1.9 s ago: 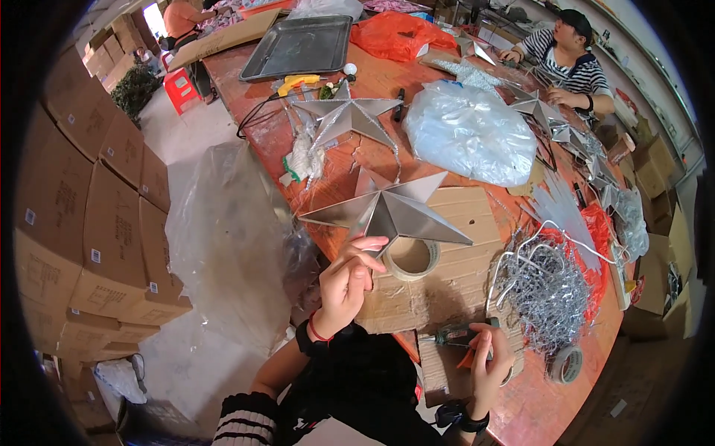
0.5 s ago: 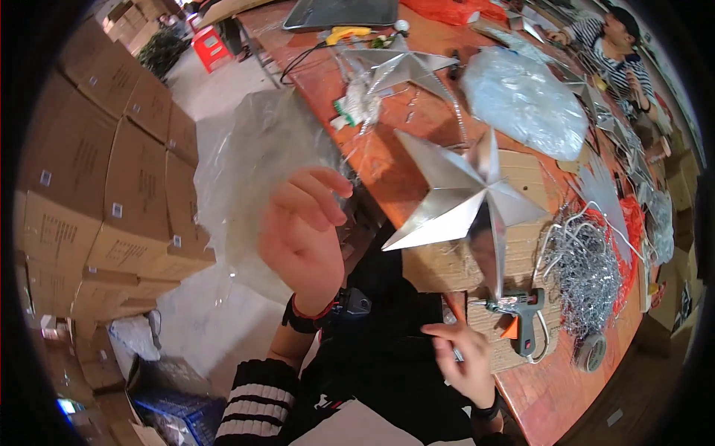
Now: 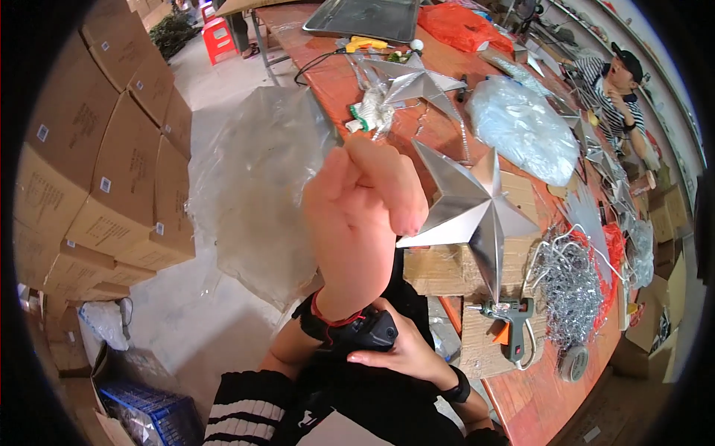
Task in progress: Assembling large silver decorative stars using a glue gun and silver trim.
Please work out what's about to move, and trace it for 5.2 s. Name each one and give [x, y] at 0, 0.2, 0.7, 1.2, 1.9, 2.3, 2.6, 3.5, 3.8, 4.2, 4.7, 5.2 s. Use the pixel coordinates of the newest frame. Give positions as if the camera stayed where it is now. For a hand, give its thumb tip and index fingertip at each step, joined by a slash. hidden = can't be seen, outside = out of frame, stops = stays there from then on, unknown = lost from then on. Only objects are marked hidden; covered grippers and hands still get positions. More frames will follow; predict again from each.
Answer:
left hand: [336, 151]/[382, 205] [438, 197]/[454, 212] [476, 227]/[479, 215] [468, 185]/[480, 192] [504, 348]/[529, 311] [469, 420]/[508, 381] [472, 420]/[482, 401] [469, 429]/[486, 401] [460, 426]/[490, 396] [447, 382]/[468, 372] [449, 395]/[459, 386] [446, 387]/[457, 380]
right hand: [349, 357]/[356, 295] [351, 337]/[354, 302] [356, 319]/[350, 314] [355, 326]/[360, 299] [612, 315]/[594, 297] [616, 367]/[606, 354] [618, 369]/[610, 353] [610, 343]/[598, 333] [620, 372]/[608, 360] [606, 375]/[592, 369] [592, 365]/[581, 356] [584, 357]/[574, 349]

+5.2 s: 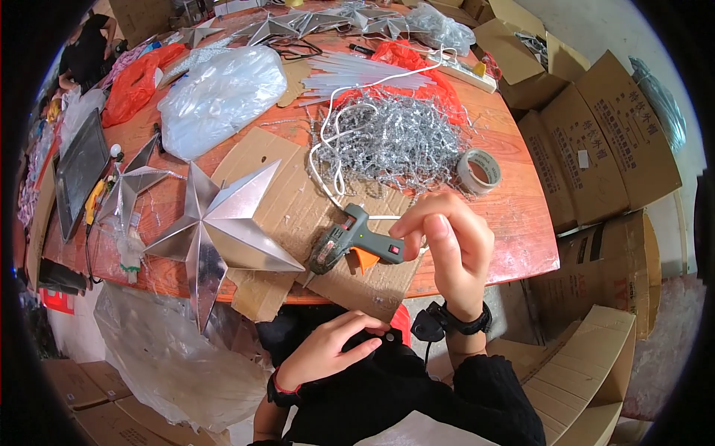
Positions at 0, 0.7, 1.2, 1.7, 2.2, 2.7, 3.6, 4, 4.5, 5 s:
large silver star: [206, 226] [206, 226] [206, 226] [208, 224] [213, 216] [232, 211] [239, 215] [235, 214] [246, 216] [223, 218]
dark green glue gun: [355, 237] [355, 237] [350, 234] [365, 250] [437, 173] [336, 138] [329, 153] [307, 153] [322, 157] [312, 132]
left hand: [379, 345]/[382, 328] [316, 338]/[319, 331] [210, 337]/[235, 334] [206, 317]/[242, 325] [256, 306]/[283, 314] [279, 293]/[297, 309] [269, 283]/[291, 287] [265, 287]/[289, 284] [278, 288]/[299, 287] [252, 279]/[284, 291]
right hand: [423, 219]/[400, 226] [391, 212]/[386, 213] [381, 248]/[386, 228] [390, 262]/[400, 236] [432, 215]/[433, 193] [343, 181]/[339, 171] [333, 187]/[323, 172] [320, 188]/[307, 172] [326, 187]/[315, 171] [321, 158]/[334, 170]

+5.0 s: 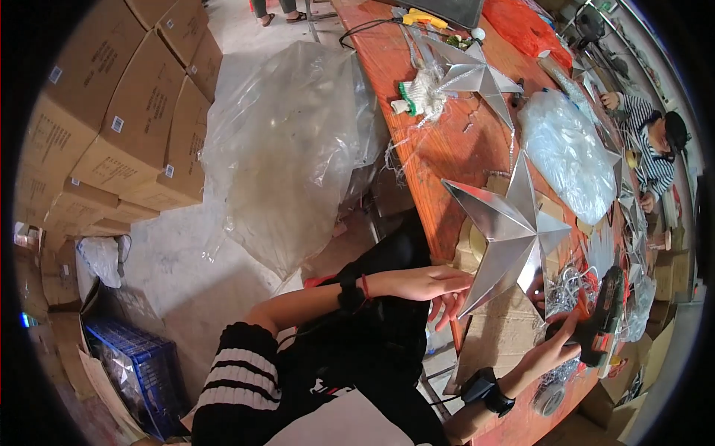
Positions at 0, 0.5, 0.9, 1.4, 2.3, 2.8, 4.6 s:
large silver star: [520, 234] [537, 237] stops
dark green glue gun: [601, 318] [587, 295] [585, 298] [598, 310] [594, 306] [591, 302] [570, 287]
left hand: [470, 277]/[457, 305] [462, 269]/[449, 295] [452, 272]/[442, 292] [434, 232]/[429, 249] [390, 121]/[408, 146] [382, 121]/[389, 144] [411, 279]/[423, 272]
right hand: [574, 313]/[563, 322] [561, 300]/[568, 292] [561, 301]/[574, 288] [575, 309]/[579, 295] [570, 308]/[581, 294] [566, 307]/[579, 294] [545, 299]/[554, 301]

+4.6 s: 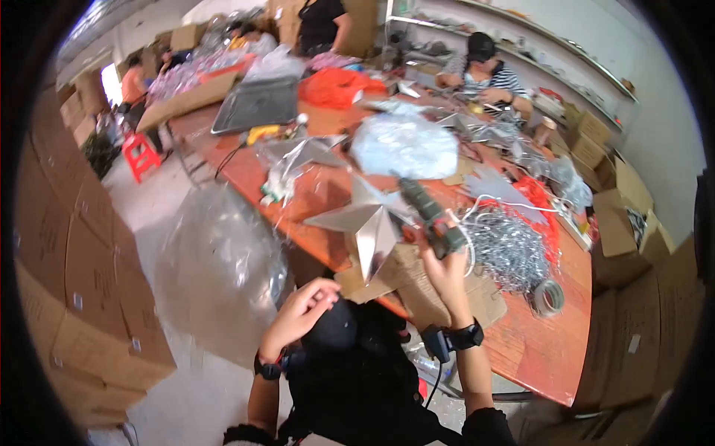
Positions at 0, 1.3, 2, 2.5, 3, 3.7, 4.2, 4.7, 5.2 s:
large silver star: [374, 212] [374, 212] [374, 212] [374, 212] [374, 212] [374, 212] [374, 212] [385, 215] [388, 228]
dark green glue gun: [431, 217] [464, 248] [451, 266] [452, 263] [453, 251] [455, 229] [456, 239] [443, 244] [435, 245]
left hand: [332, 300]/[338, 292] [369, 296]/[373, 293] [389, 313]/[384, 314] [371, 290]/[373, 303] [380, 297]/[375, 302] [269, 308]/[262, 311] [287, 259]/[295, 267] [331, 265]/[332, 246] [360, 287]/[358, 262]
right hand: [422, 239]/[431, 235] [436, 264]/[438, 256] [442, 301]/[443, 291] [439, 302]/[440, 293] unknown

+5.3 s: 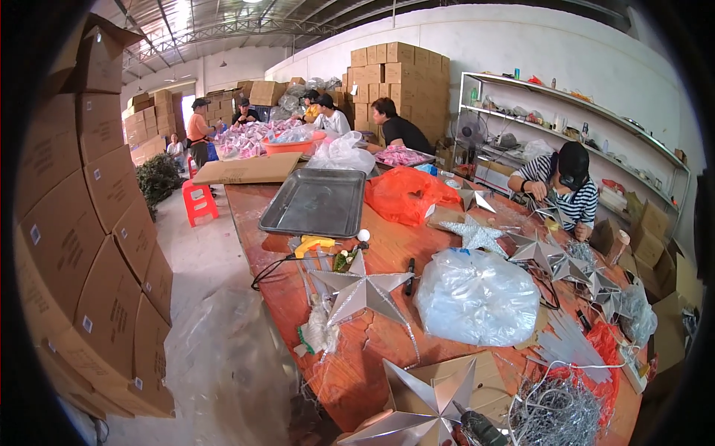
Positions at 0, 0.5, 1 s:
dark green glue gun: [481, 429] outside outside
left hand: outside/[389, 429] outside/[378, 415] outside/[370, 417]

